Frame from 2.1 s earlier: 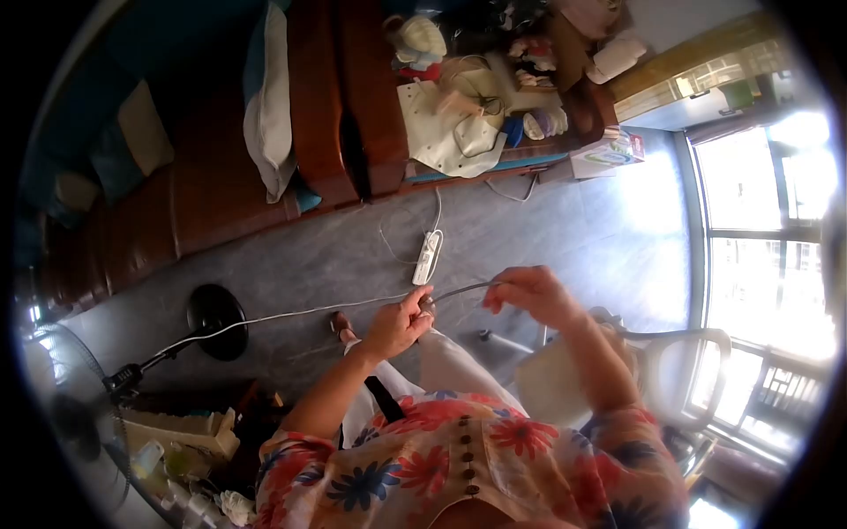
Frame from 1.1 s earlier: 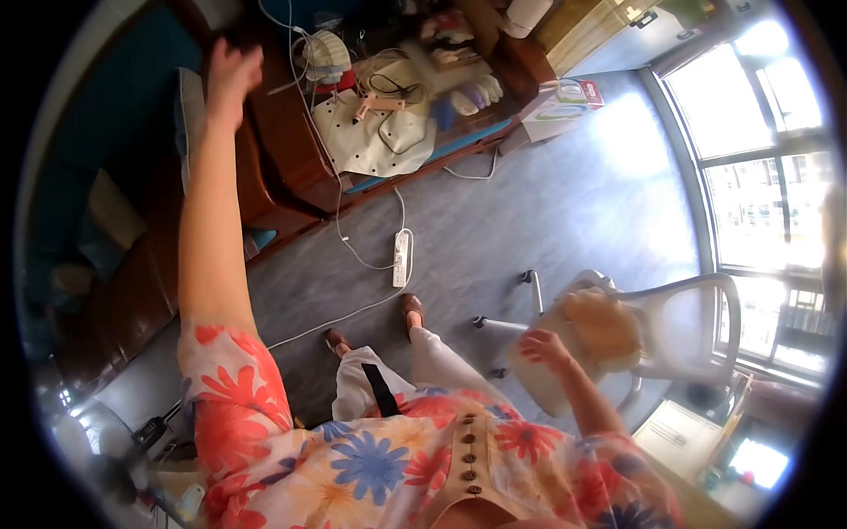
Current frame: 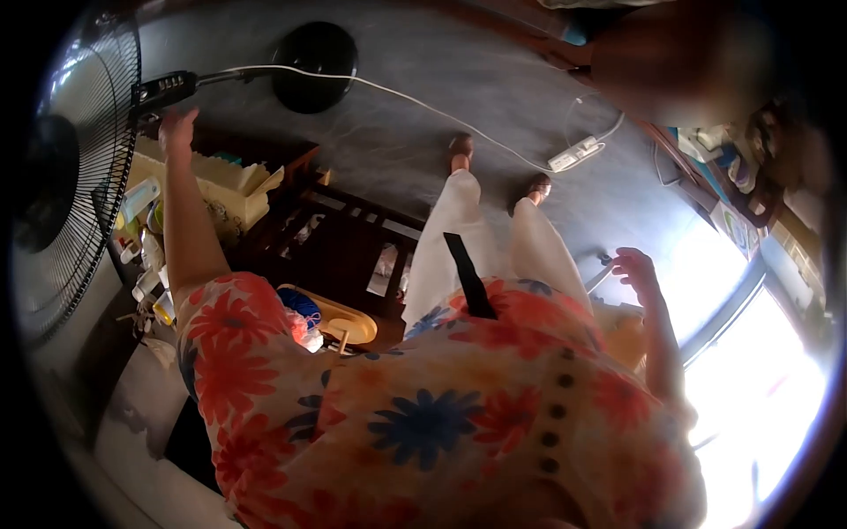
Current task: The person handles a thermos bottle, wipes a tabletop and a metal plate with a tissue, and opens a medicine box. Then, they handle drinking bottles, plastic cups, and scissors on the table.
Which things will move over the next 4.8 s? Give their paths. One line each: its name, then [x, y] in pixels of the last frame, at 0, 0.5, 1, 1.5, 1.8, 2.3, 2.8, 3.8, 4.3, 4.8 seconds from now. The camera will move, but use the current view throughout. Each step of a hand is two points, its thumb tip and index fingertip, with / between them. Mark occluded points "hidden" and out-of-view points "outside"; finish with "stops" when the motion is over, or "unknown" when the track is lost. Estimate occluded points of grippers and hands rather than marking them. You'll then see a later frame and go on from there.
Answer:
black pedestal fan: [112, 132] [201, 43] [171, 79] [205, 60] [245, 75] [551, 186] [679, 245] [673, 218] stops
left hand: [195, 108]/[180, 108] [195, 78]/[193, 73] [188, 88]/[189, 86] [217, 82]/[214, 87] [247, 89]/[245, 92] [408, 114]/[403, 110] [542, 159]/[536, 145] [676, 185]/[683, 156] [797, 215]/[804, 193] [803, 209]/[804, 187]
right hand: [620, 258]/[616, 253] [604, 274]/[602, 272] [596, 277]/[593, 280] [599, 286]/[594, 289] [599, 308]/[594, 309] [624, 338]/[618, 337] [621, 355]/[616, 353] [720, 293]/[715, 289] [730, 308]/[725, 306] [734, 293]/[730, 292]

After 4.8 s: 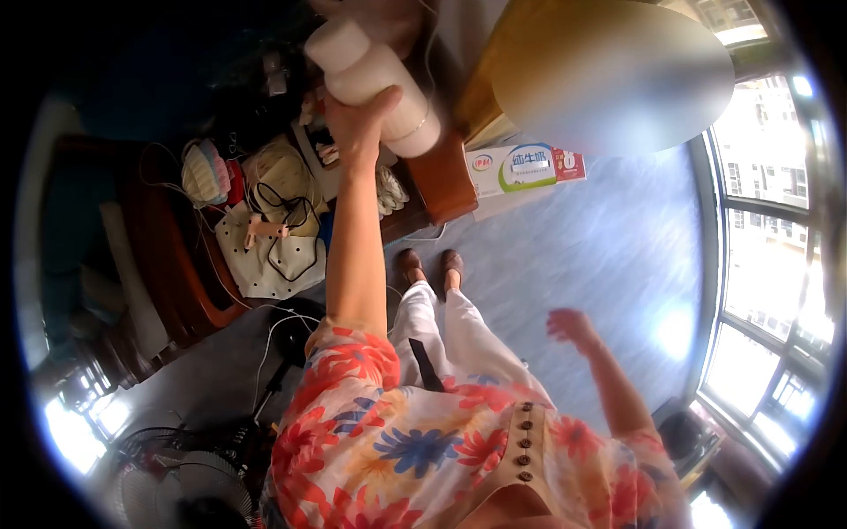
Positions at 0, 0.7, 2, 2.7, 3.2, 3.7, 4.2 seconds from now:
pale pink thermos bottle: [379, 90] [337, 207] [374, 252] [379, 344] [358, 460] outside outside
white thermos power cord: [431, 46] [448, 134] [428, 128] [429, 101] hidden hidden hidden
left hand: [395, 88]/[355, 63] [346, 260]/[315, 185] [447, 323]/[340, 259] [431, 403]/[350, 379] [388, 500]/[344, 495] outside outside
right hand: [554, 314]/[549, 316] [419, 232]/[416, 232] [430, 230]/[445, 228] [448, 138]/[441, 167] [387, 434]/[399, 426] [395, 512]/[397, 505] outside

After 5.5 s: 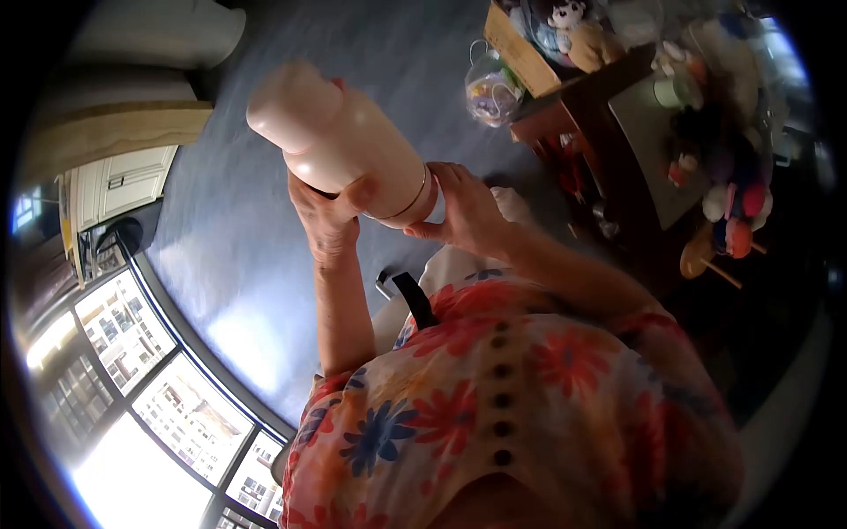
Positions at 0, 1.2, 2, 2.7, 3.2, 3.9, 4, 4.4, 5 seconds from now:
pale pink thermos bottle: [347, 148] outside outside [732, 4] [753, 42] stops

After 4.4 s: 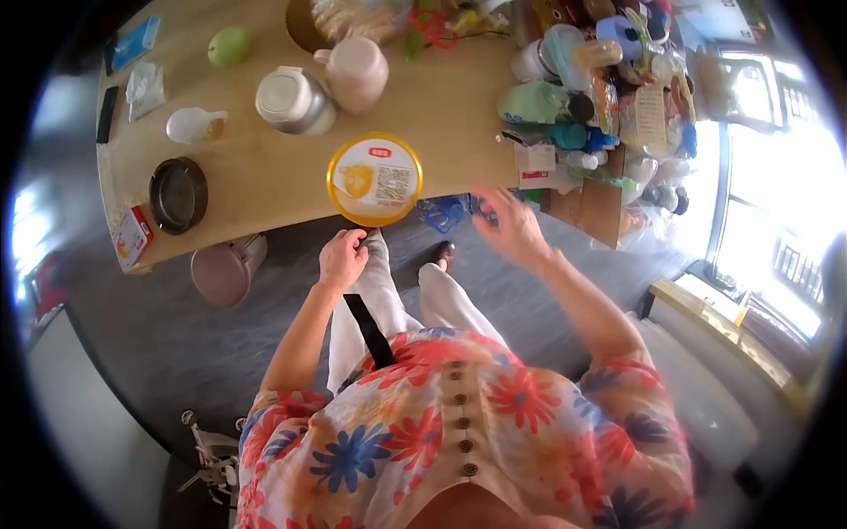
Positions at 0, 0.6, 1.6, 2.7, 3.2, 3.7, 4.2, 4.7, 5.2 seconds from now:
white tissue: hidden hidden hidden hidden hidden hidden [120, 40] [111, 39] [136, 66]
left hand: [363, 249]/[363, 236] [423, 268]/[424, 258] [120, 237]/[121, 236] [130, 146]/[128, 135] [108, 87]/[108, 72] [116, 60]/[120, 55] [104, 54]/[107, 47] unknown
right hand: [479, 220]/[477, 193] [552, 312]/[550, 298] [452, 257]/[453, 254] [437, 249]/[437, 247] [385, 285]/[387, 285] [351, 289]/[353, 296] [343, 275]/[349, 283] [347, 279]/[350, 287] [340, 271]/[340, 275]

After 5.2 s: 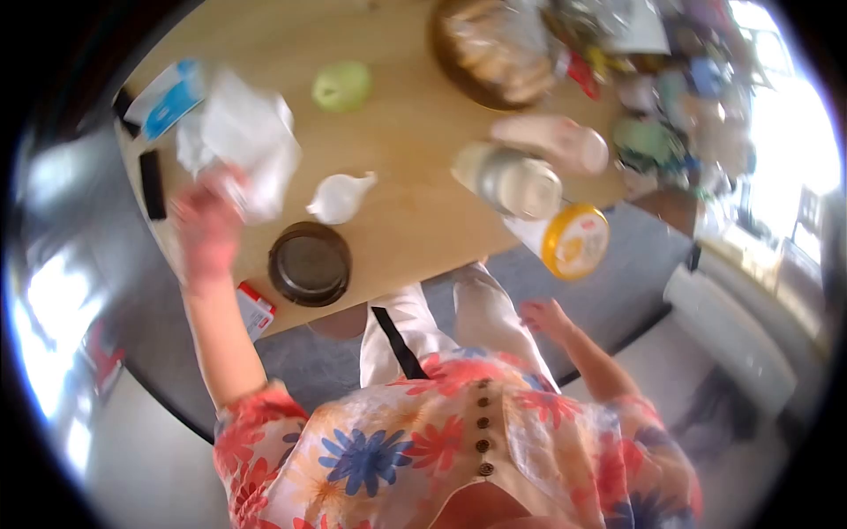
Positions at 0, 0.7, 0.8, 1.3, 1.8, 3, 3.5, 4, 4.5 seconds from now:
white tissue: [245, 139] [596, 281] [598, 262] [580, 97] [589, 98] [591, 147] [599, 165] [574, 188] [545, 214]
formula can with yellow lid: [560, 235] [560, 235] [560, 235] [560, 235] [560, 238] [468, 280] [506, 282] [599, 208] [618, 186]
left hand: [229, 198]/[228, 187] [599, 286]/[601, 283] [591, 282]/[590, 277] [582, 284]/[587, 242] [573, 273]/[605, 227] [499, 316]/[498, 268] [539, 323]/[554, 268] [627, 255]/[657, 210] [642, 224]/[662, 191]
right hand: [523, 308]/[519, 309] [599, 296]/[594, 286] [605, 270]/[601, 263] [580, 100]/[581, 92] [585, 106]/[584, 99] [589, 153]/[590, 146] [594, 170]/[592, 165] [541, 215]/[542, 203] [549, 221]/[549, 208]

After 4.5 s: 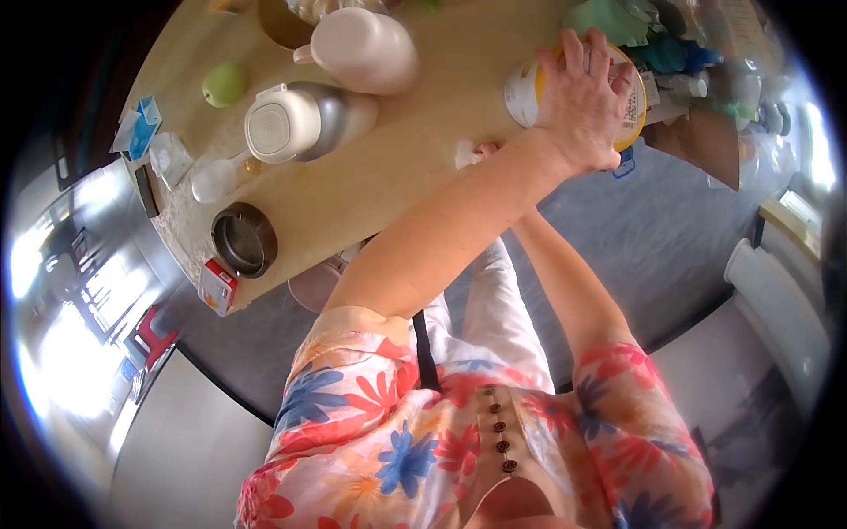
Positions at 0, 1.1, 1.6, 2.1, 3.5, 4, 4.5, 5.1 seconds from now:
pale pink thermos bottle: [363, 52] [407, 28] [447, 9] stops
white tissue: [467, 155] [470, 156] [470, 154] hidden hidden [473, 150] [486, 116] [486, 116]
grey and cream thermos bottle: [307, 122] [307, 122] [307, 122] [307, 122] [307, 122] [307, 122] [314, 136] [318, 181]
left hand: [607, 144]/[624, 75] [409, 28]/outside [383, 45]/outside unknown

